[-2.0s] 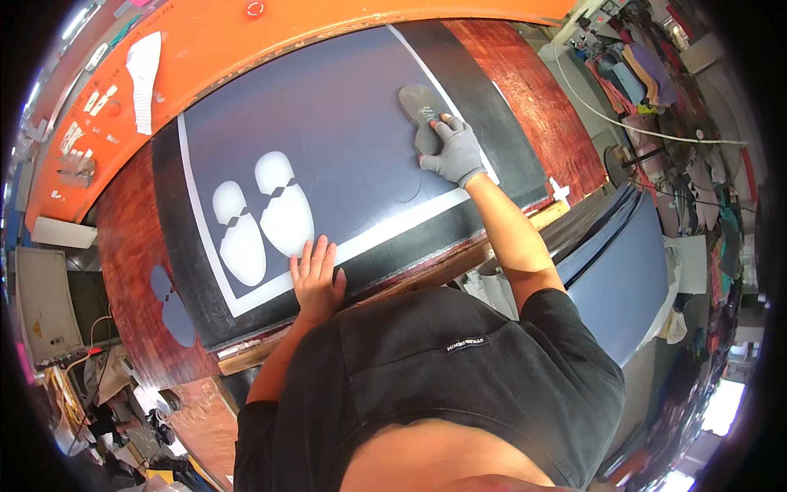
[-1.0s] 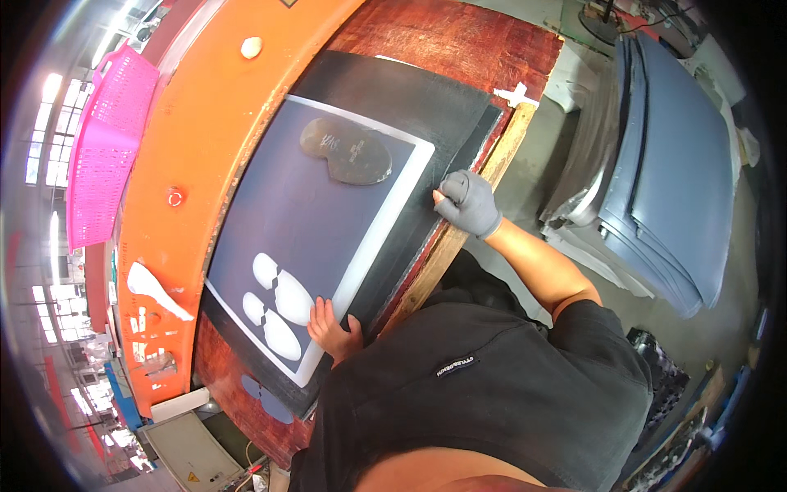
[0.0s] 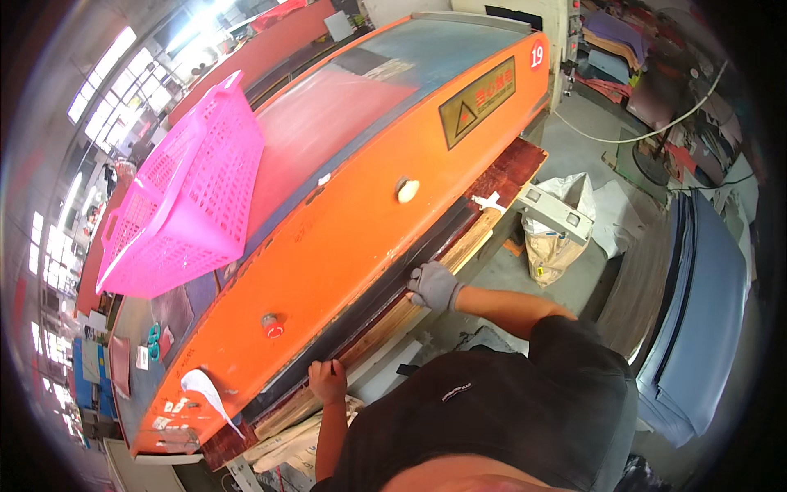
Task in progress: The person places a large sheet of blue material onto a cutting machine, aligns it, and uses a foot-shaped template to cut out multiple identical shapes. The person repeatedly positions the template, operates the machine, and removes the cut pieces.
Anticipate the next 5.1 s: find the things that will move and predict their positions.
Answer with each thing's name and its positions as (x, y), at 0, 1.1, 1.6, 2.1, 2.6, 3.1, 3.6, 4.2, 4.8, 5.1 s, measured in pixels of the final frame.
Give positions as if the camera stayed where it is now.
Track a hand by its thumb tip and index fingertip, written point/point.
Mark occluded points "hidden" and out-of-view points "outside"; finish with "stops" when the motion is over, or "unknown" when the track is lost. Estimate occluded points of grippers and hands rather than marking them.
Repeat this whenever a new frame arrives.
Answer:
foot-shaped metal cutting die: (350, 216) (350, 216) (458, 247) (537, 224) (551, 219) stops
large blue sheet: (309, 288) (309, 288) (379, 349) (402, 353) (410, 375) (411, 387) (401, 394) (404, 384) (402, 376) (404, 367)
blue foot-shaped cut pieces: hidden hidden hidden hidden hidden (455, 422) (453, 421) (472, 363) (487, 370) (482, 312)
red sliding table with black cutting board: (363, 314) (380, 323) (411, 355) stops
left hand: (335, 360)/(332, 367) (431, 406)/(407, 406) (440, 428)/(405, 407) (436, 440)/(403, 432) (437, 452)/(418, 455) (453, 470)/(466, 457) (448, 452)/(468, 434) (489, 428)/(501, 404) (486, 416)/(502, 393) (488, 418)/(501, 395)
right hand: (409, 297)/(418, 290) (458, 284)/(463, 259) (474, 300)/(472, 254) (547, 260)/(551, 229) (557, 314)/(562, 305) (508, 431)/(472, 414) (486, 441)/(449, 419) (496, 361)/(478, 364) (539, 380)/(500, 369) (493, 309)/(486, 301)

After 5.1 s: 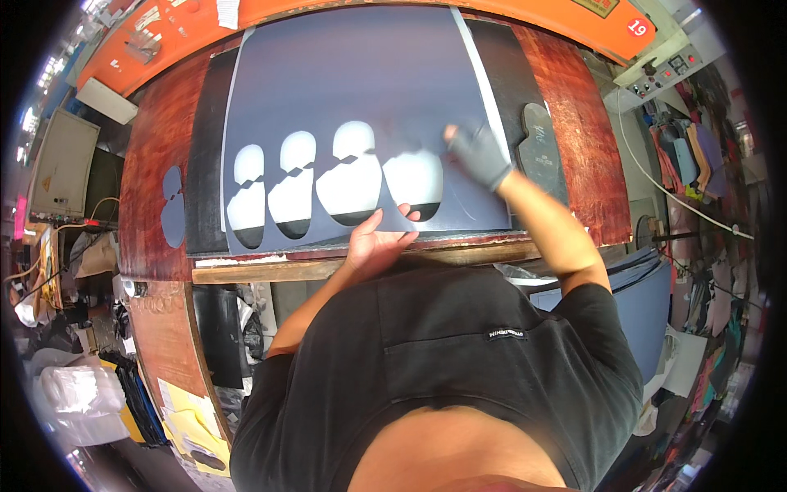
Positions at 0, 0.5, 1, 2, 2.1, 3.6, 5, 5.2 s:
large blue sheet: (359, 121) (364, 121) (362, 119) (337, 105) (341, 98) (250, 105) (392, 91) (401, 93)
blue foot-shaped cut pieces: (437, 138) (464, 167) (464, 167) (513, 41) (501, 50) (169, 208) stops
left hand: (378, 210)/(399, 204) (445, 217)/(458, 216) (447, 201)/(472, 198) (443, 222)/(464, 231) (423, 200)/(423, 174) (160, 233)/(166, 227) (415, 211)/(428, 190) (447, 207)/(460, 186)
right hand: (445, 139)/(445, 133) (489, 210)/(471, 187) (487, 217)/(474, 175) (553, 25)/(553, 29) (531, 27)/(528, 30) (174, 235)/(166, 220) (479, 219)/(493, 201) (503, 207)/(520, 193)

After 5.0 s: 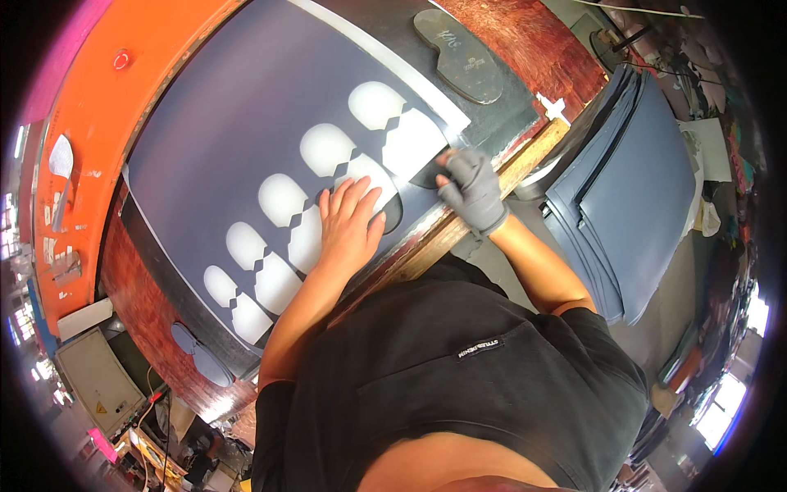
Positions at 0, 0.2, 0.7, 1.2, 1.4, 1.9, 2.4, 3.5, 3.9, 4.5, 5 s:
large blue sheet: (271, 154) (281, 143) (295, 127) (289, 99) (289, 99) (280, 145) (255, 185) (266, 256) (286, 203) (280, 237) (276, 248)
left hand: (380, 218)/(378, 193) (405, 191)/(404, 165) (410, 145)/(409, 124) (410, 153)/(408, 123) (407, 154)/(406, 124) (356, 203)/(349, 178) (250, 329)/(248, 335) (320, 365)/(321, 364) (326, 346)/(323, 343) (259, 334)/(253, 327) (276, 347)/(267, 339)
right hand: (442, 182)/(443, 158) (457, 150)/(464, 124) (456, 149)/(463, 145) (360, 241)/(349, 211) (364, 244)/(360, 215) (481, 163)/(464, 158) (460, 135)/(461, 146) (555, 195)/(544, 202) (509, 189)/(512, 188) (406, 238)/(406, 212) (406, 253)/(404, 231)

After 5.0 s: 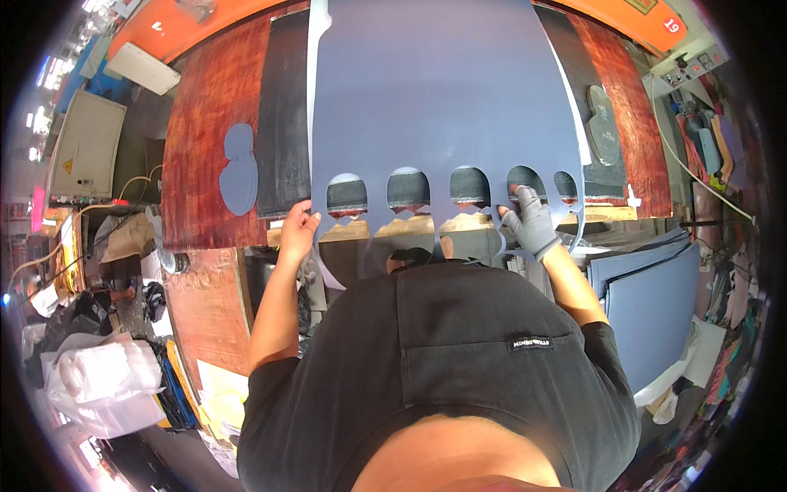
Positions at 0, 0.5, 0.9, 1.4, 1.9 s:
left hand: (319, 214)/(314, 203) (310, 152)/(314, 157) (316, 139)/(308, 150) (315, 148)/(303, 154) (311, 161)/(298, 154)
right hand: (503, 209)/(511, 194) (575, 154)/(579, 155) (572, 133)/(578, 134) (569, 137)/(576, 138) (588, 140)/(609, 132)

